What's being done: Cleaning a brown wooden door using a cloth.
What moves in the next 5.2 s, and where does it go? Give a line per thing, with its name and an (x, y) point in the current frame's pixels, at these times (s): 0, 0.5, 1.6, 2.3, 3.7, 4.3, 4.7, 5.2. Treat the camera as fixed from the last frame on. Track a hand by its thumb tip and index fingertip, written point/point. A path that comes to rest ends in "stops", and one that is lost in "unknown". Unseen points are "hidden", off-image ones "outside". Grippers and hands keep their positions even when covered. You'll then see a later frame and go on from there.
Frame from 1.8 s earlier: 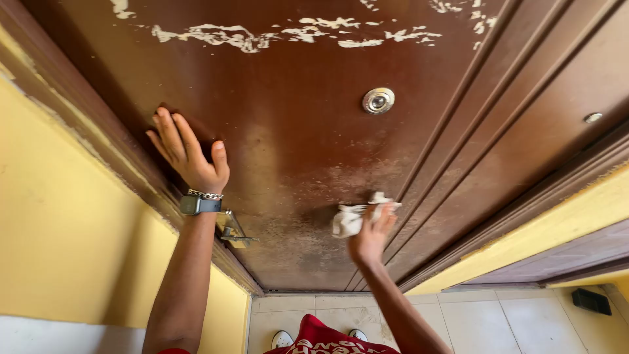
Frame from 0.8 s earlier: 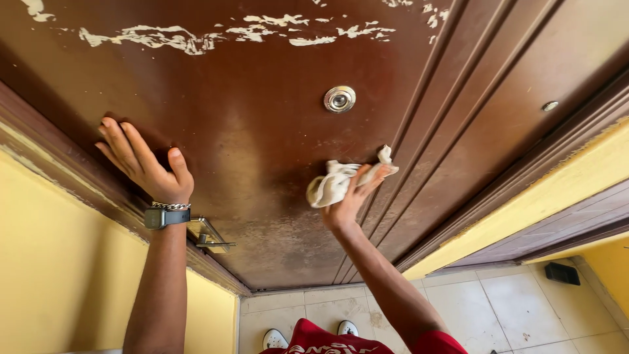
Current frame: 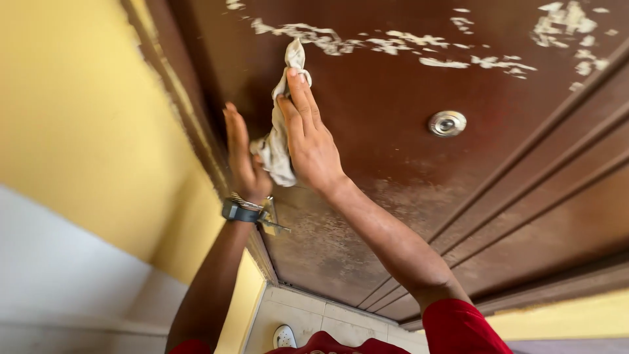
white cleaning cloth: (282, 123) (274, 179) (264, 178) (269, 181) (354, 207) (354, 186) (330, 98) (483, 91)
left hand: (257, 153)/(235, 111) (268, 173)/(257, 142) (267, 185)/(259, 166) (260, 178)/(248, 174) (316, 197)/(317, 195) (324, 196)/(324, 196) (320, 197)/(320, 196) (333, 190)/(337, 185)
right hand: (290, 124)/(286, 94) (288, 176)/(270, 160) (324, 182)/(322, 160) (339, 214)/(340, 187) (364, 232)/(349, 218) (357, 218)/(348, 195) (322, 140)/(321, 116) (479, 127)/(483, 77)

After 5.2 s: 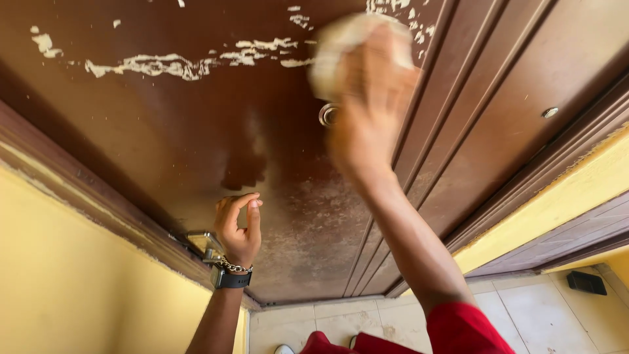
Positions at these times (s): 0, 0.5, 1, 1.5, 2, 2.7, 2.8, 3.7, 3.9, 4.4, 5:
white cleaning cloth: (356, 57) (401, 180) (449, 148) (603, 114) (406, 215) (487, 175) (454, 186) (437, 238) (435, 240) (398, 221) (268, 183)
left hand: (253, 200)/(256, 193) (298, 183)/(298, 171) (302, 180)/(280, 154) (301, 180)/(276, 155) (303, 178)/(281, 153) (299, 173)/(284, 149) (299, 171)/(283, 147) (311, 179)/(290, 156) (315, 182)/(295, 161) (319, 181)/(309, 153) (197, 185)/(185, 160)
right hand: (367, 93)/(349, 43) (394, 193)/(398, 175) (429, 159)/(469, 141) (572, 129)/(623, 110) (397, 227)/(423, 212) (480, 180)/(514, 165) (449, 193)/(481, 179) (445, 237)/(449, 229) (436, 245)/(443, 240) (405, 224)/(414, 218) (264, 203)/(258, 189)

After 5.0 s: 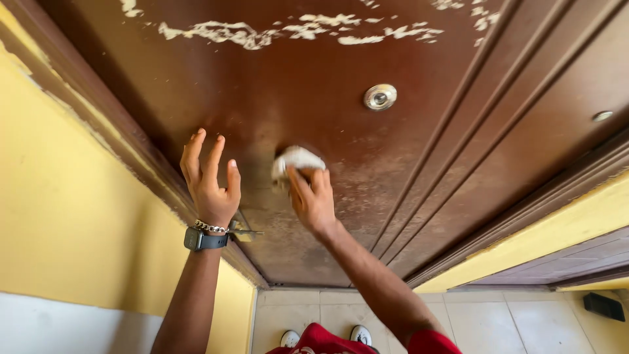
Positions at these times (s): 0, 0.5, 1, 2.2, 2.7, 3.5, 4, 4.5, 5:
white cleaning cloth: (296, 165) (245, 212) (308, 201) (331, 182) (394, 161) (459, 125) (398, 148) (494, 136) (388, 164)
left hand: (231, 162)/(222, 138) (193, 165)/(182, 140) (195, 164)/(177, 139) (210, 159)/(184, 134) (210, 163)/(171, 143) (262, 151)/(235, 125) (267, 151)/(238, 126) (268, 150)/(240, 125) (270, 151)/(244, 127)
right hand: (291, 185)/(287, 170) (247, 233)/(236, 219) (310, 210)/(303, 203) (329, 189)/(330, 177) (408, 162)/(414, 150) (460, 132)/(472, 114) (375, 166)/(395, 146) (471, 144)/(506, 133) (371, 179)/(384, 160)

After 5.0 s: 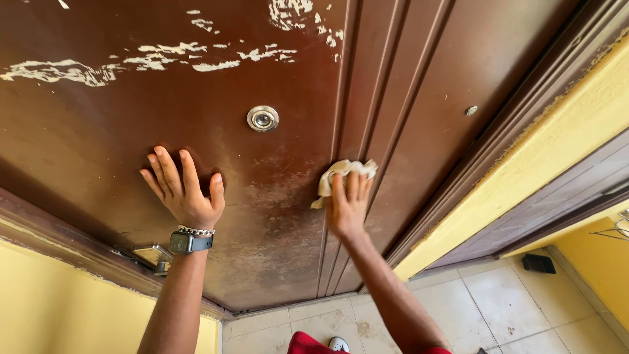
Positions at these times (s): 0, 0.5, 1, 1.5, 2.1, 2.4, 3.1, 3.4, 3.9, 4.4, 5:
white cleaning cloth: (344, 177) (428, 168) (334, 173) (165, 184) (168, 240) (233, 249) (355, 182) (323, 208) (325, 173) (368, 167) (257, 154)
left hand: (214, 174)/(182, 149) (214, 171)/(180, 147) (215, 168)/(184, 144) (118, 183)/(90, 153) (70, 196)/(29, 165) (95, 186)/(48, 157) (115, 177)/(63, 153) (126, 172)/(75, 151) (126, 163)/(78, 141) (120, 163)/(70, 140) (119, 155)/(67, 133)
right hand: (328, 192)/(340, 173) (412, 175)/(440, 164) (310, 189)/(330, 173) (170, 218)/(148, 198) (176, 260)/(150, 250) (241, 266)/(222, 257) (341, 193)/(359, 178) (314, 218)/(331, 204) (313, 188)/(327, 171) (358, 177)/(380, 161) (260, 183)/(253, 160)

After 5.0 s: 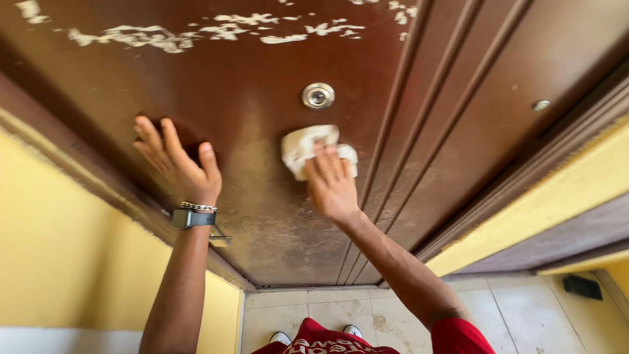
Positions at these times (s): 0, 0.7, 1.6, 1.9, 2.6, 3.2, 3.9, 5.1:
white cleaning cloth: (316, 150) (234, 148) (244, 169) (232, 167) (226, 176) (244, 184) (234, 174) (150, 243)
brown wooden door: (290, 146) (290, 146) (290, 146) (290, 146) (290, 146) (290, 146) (341, 136) (332, 117)
left hand: (202, 144)/(163, 121) (244, 168)/(235, 152) (238, 177)/(241, 148) (224, 161)/(228, 144) (223, 165)/(221, 160) (234, 195)/(216, 175) (207, 172)/(204, 150) (147, 238)/(99, 235)
right hand: (315, 179)/(314, 156) (239, 171)/(233, 138) (156, 243)/(156, 210) (197, 230)/(199, 199) (222, 239)/(221, 218) (235, 229)/(240, 222) (251, 227)/(256, 226) (236, 201)/(239, 198)

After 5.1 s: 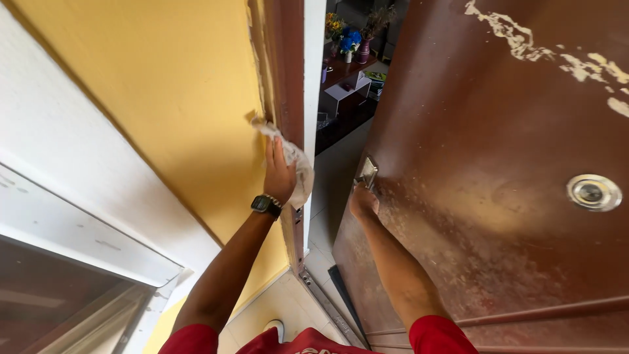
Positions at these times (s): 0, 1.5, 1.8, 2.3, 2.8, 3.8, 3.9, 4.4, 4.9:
white cleaning cloth: (293, 164) (276, 206) (273, 222) (260, 180) (258, 89) (295, 99) (300, 144) (296, 61) (296, 136)
brown wooden door: (506, 197) (491, 192) (495, 199) (489, 197) (490, 194) (448, 176) stops
left hand: (294, 160)/(277, 136) (282, 228)/(285, 223) (285, 231)/(282, 231) (257, 200)/(267, 198) (254, 105)/(283, 85) (298, 39)/outside (304, 48)/(301, 2) (279, 27)/(289, 3) (291, 37)/(297, 24)
right hand: (356, 187)/(360, 187) (361, 182)/(366, 183) (360, 185)/(365, 186) (364, 188)/(369, 188) (362, 193)/(370, 193) (288, 150)/(285, 116) (288, 181)/(287, 155) (278, 90)/(288, 55) (288, 153)/(290, 135)

